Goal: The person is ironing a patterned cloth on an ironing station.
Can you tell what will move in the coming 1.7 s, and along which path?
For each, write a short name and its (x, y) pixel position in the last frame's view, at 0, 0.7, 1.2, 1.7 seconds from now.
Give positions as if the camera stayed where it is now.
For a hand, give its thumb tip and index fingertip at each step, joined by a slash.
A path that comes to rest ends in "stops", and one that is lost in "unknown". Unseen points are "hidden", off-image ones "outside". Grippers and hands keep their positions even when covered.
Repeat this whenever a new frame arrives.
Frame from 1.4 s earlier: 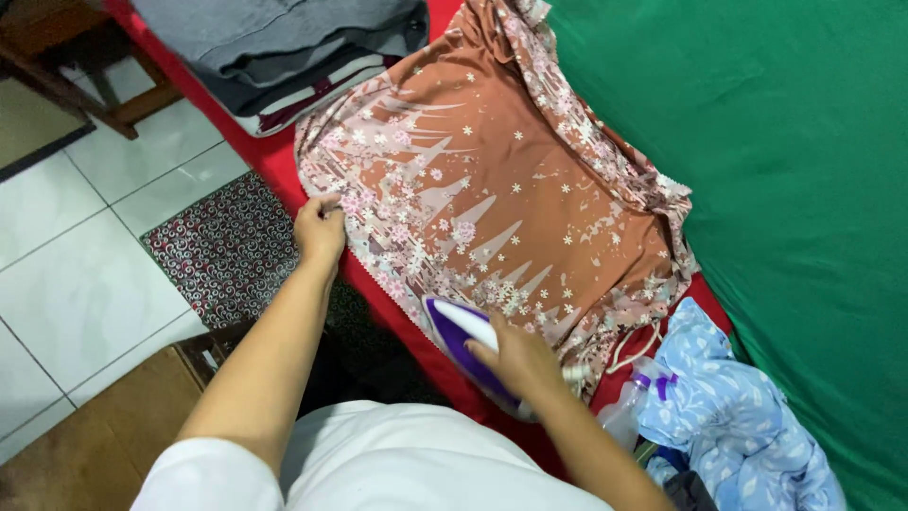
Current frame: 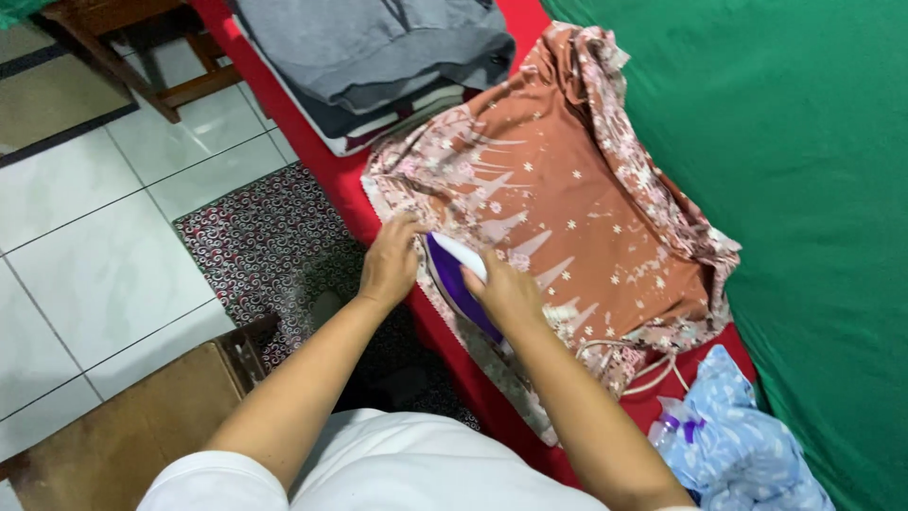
purple and white iron: (461, 281) (554, 364) (490, 261) (496, 271)
left hand: (405, 243)/(415, 224) (382, 226)/(351, 203) (374, 222)/(362, 201) (360, 227)/(353, 204)
right hand: (465, 271)/(488, 259) (555, 361)/(580, 360) (493, 257)/(516, 253) (500, 273)/(522, 262)

